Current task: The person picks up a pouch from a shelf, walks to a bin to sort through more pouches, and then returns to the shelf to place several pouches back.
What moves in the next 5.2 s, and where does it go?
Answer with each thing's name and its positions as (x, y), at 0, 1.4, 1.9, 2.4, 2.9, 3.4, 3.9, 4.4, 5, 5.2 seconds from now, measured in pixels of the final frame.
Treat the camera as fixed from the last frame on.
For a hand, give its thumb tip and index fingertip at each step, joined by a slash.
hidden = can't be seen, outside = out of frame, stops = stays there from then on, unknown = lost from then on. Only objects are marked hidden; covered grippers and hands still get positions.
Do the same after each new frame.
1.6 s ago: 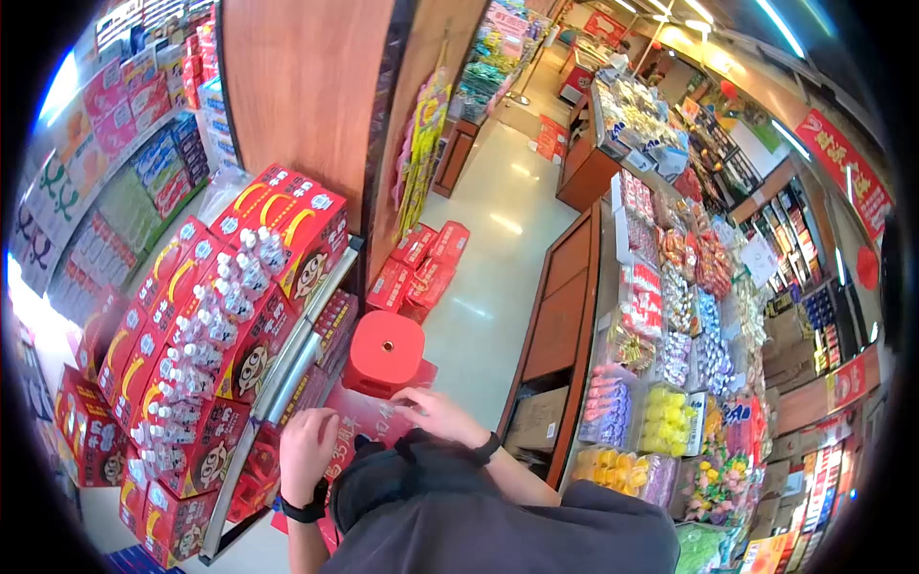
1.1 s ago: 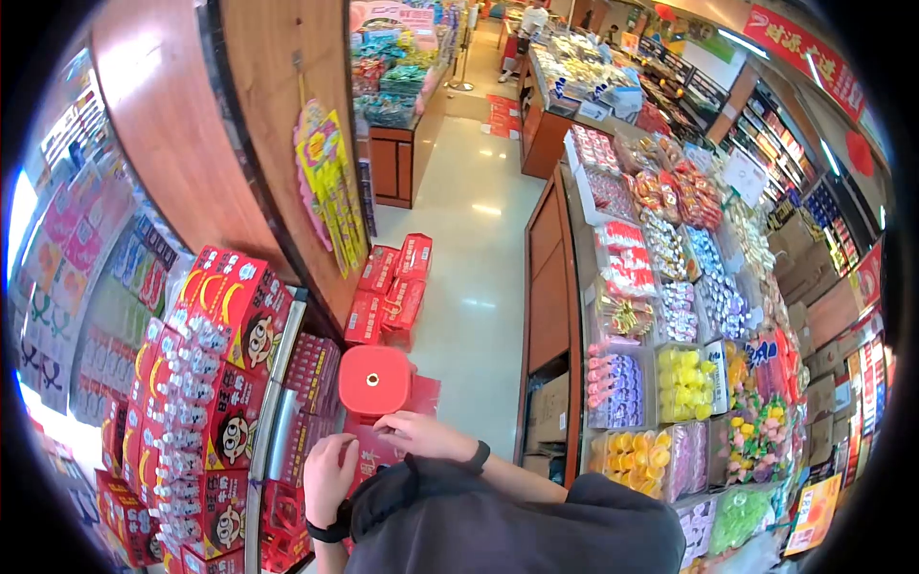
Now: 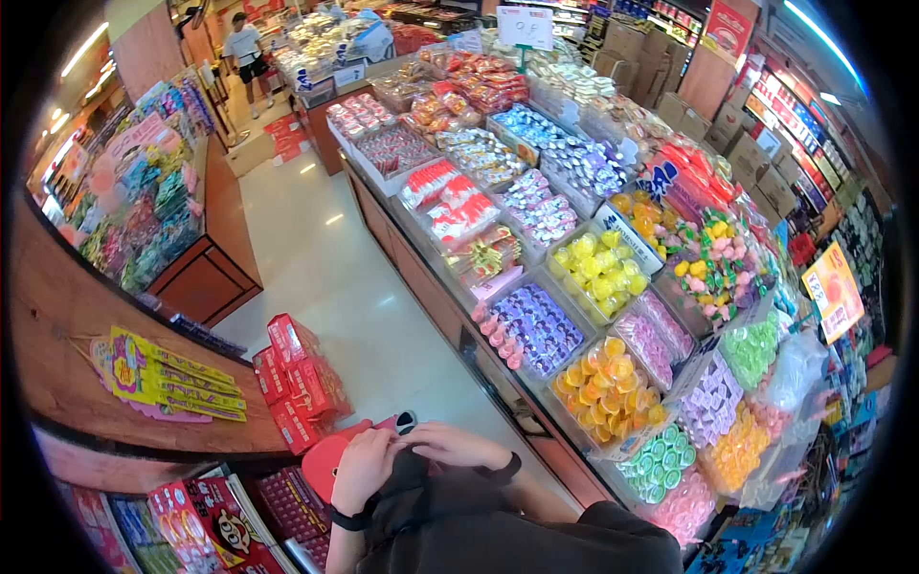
left hand: (400, 445)/(392, 443) (293, 342)/(293, 341) (304, 282)/(303, 283) (360, 221)/(357, 222) (414, 211)/(417, 204) (435, 193)/(428, 194) (433, 197)/(424, 203) stops
right hand: (416, 453)/(399, 442) (302, 356)/(298, 341) (310, 291)/(306, 282) (363, 235)/(360, 227) (425, 220)/(428, 209) (477, 212)/(487, 211) (483, 225)/(491, 224) stops

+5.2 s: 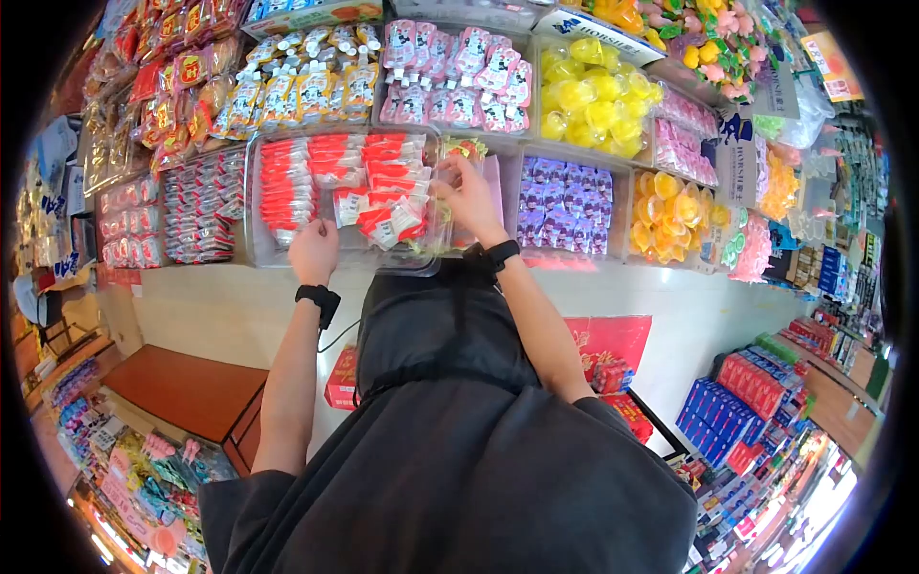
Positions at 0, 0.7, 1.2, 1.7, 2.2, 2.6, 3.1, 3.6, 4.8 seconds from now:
pink spouted drink pouch: hidden hidden hidden hidden hidden (487, 65) (484, 73) (474, 81) (460, 88)
right hand: (437, 183)/(442, 168) (453, 91)/(458, 70) (449, 90)/(452, 74) (471, 99)/(473, 91) (480, 102)/(480, 93) (489, 96)/(500, 84) (489, 105)/(498, 98) (485, 111)/(495, 103) (482, 99)/(492, 94)

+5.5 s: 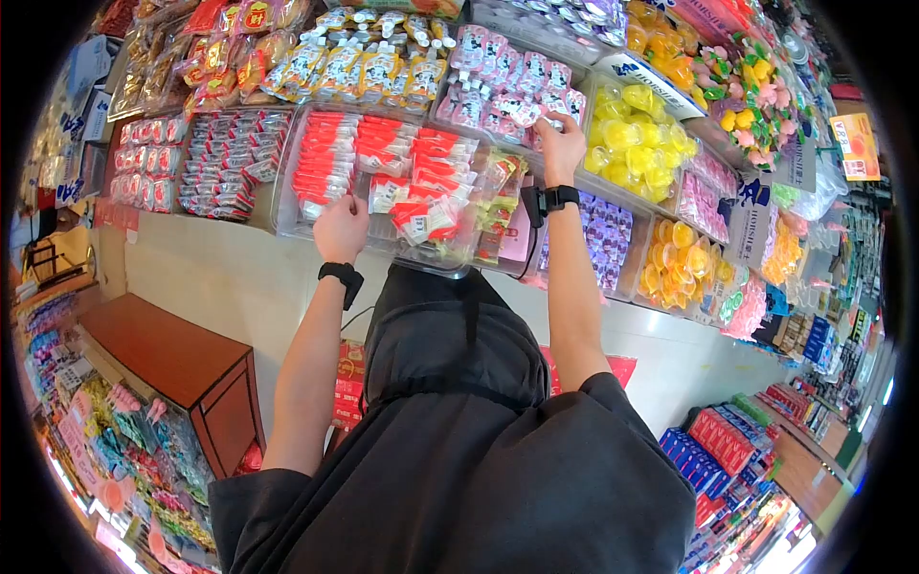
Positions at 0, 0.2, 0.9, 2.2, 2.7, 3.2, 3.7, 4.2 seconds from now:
pink spouted drink pouch: (517, 109) (521, 120) (526, 221) (493, 292) (479, 285) (470, 255) (467, 246) (474, 239)
pink spouted drink pouch: hidden hidden hidden (470, 285) (491, 267) (510, 251) (523, 235) (502, 247)
left hand: (357, 198)/(353, 210) (358, 197)/(353, 210) (478, 226)/(462, 173) (476, 256)/(476, 243) (452, 242)/(470, 245) (481, 260)/(474, 238) (469, 257)/(469, 236) (478, 232)/(476, 220)
right hand: (540, 121)/(547, 117) (547, 125)/(553, 119) (548, 212)/(550, 200) (501, 276)/(500, 231) (497, 261)/(493, 224) (504, 246)/(511, 211) (511, 245)/(526, 221) (505, 253)/(510, 221)

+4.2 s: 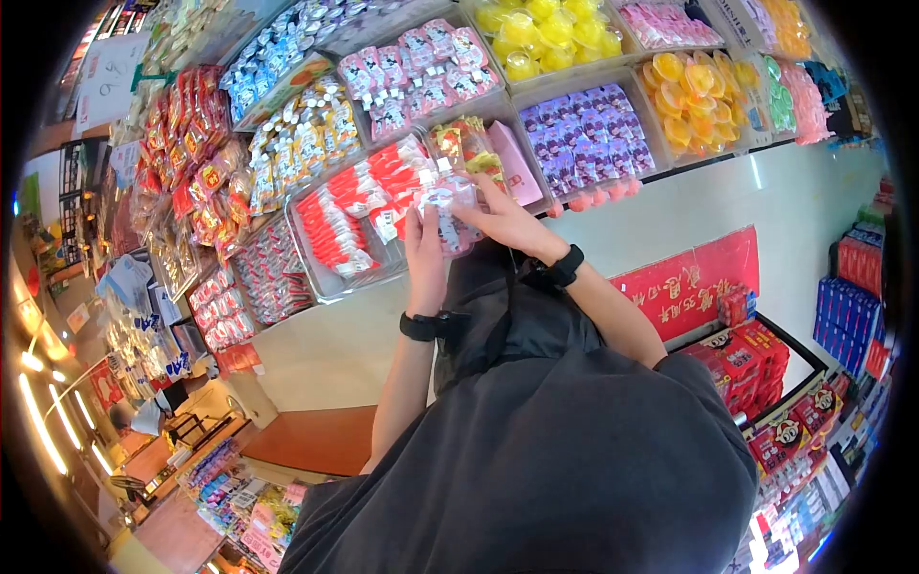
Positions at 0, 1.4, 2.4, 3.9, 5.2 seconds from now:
pink spouted drink pouch: (434, 215) (428, 304) (411, 366) (729, 326) (821, 325)
pink spouted drink pouch: (458, 205) (475, 298) (459, 367) (727, 337) (809, 348)
left hand: (426, 208)/(430, 198) (438, 308)/(433, 287) (421, 375)/(413, 352) (733, 335)/(737, 311) (820, 330)/(821, 324)
right hand: (454, 209)/(457, 179) (467, 316)/(475, 276) (453, 380)/(456, 347) (725, 341)/(733, 322) (812, 349)/(812, 342)

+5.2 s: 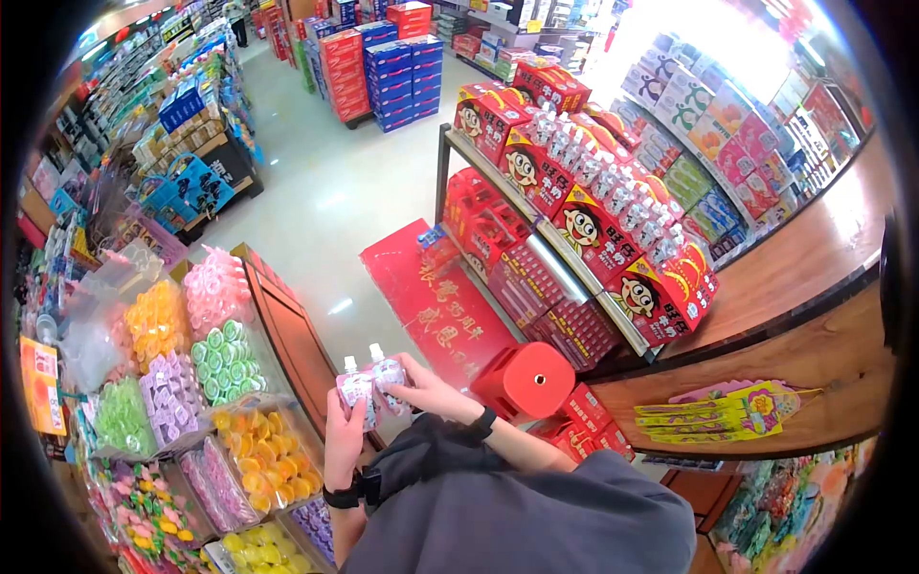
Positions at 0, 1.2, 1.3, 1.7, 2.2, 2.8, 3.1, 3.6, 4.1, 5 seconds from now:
pink spouted drink pouch: (356, 393) (360, 318) (362, 305) (389, 257) (442, 220) (517, 202) (528, 183) (523, 147) (535, 103) (567, 92)
pink spouted drink pouch: (389, 380) (389, 326) (392, 310) (417, 265) (465, 237) (535, 222) (541, 203) (536, 158) (574, 108) (597, 133)
left hand: (361, 398)/(357, 386) (371, 322)/(363, 309) (378, 313)/(365, 295) (406, 267)/(391, 247) (460, 231)/(446, 214) (525, 212)/(520, 201) (536, 183)/(531, 183) (527, 146)/(526, 147) (533, 105)/(535, 97) (561, 91)/(560, 81)
right hand: (387, 387)/(383, 368) (386, 335)/(387, 313) (388, 318)/(389, 300) (413, 265)/(413, 255) (468, 226)/(460, 224) (537, 211)/(535, 210) (545, 191)/(546, 190) (539, 149)/(543, 155) (584, 115)/(591, 110) (602, 135)/(608, 132)

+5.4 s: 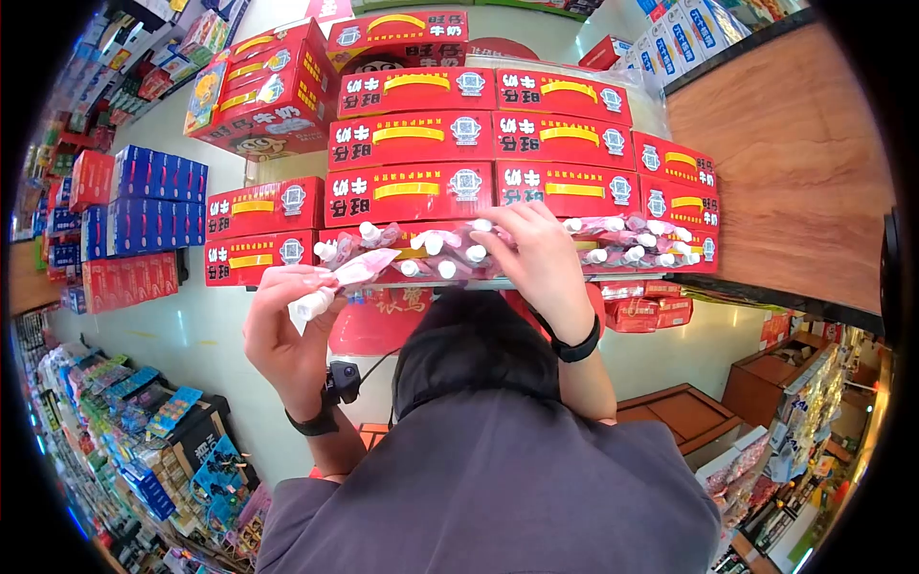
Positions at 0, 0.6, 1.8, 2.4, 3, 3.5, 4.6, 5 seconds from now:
pink spouted drink pouch: (355, 273) (432, 222) (430, 259) (444, 253) hidden hidden hidden hidden
left hand: (342, 296)/(313, 282) (433, 222)/(421, 202) (443, 256)/(441, 239) (458, 256)/(454, 238) (463, 273)/(455, 257) (461, 272)/(462, 251) (453, 265)/(451, 249) (437, 256)/(440, 243)
right hand: (484, 233)/(486, 219) (495, 244)/(500, 231) (561, 279)/(559, 258) (610, 315)/(613, 304) (567, 377)/(573, 363) (548, 381)/(550, 366) (493, 237)/(492, 224) (513, 240)/(503, 217)

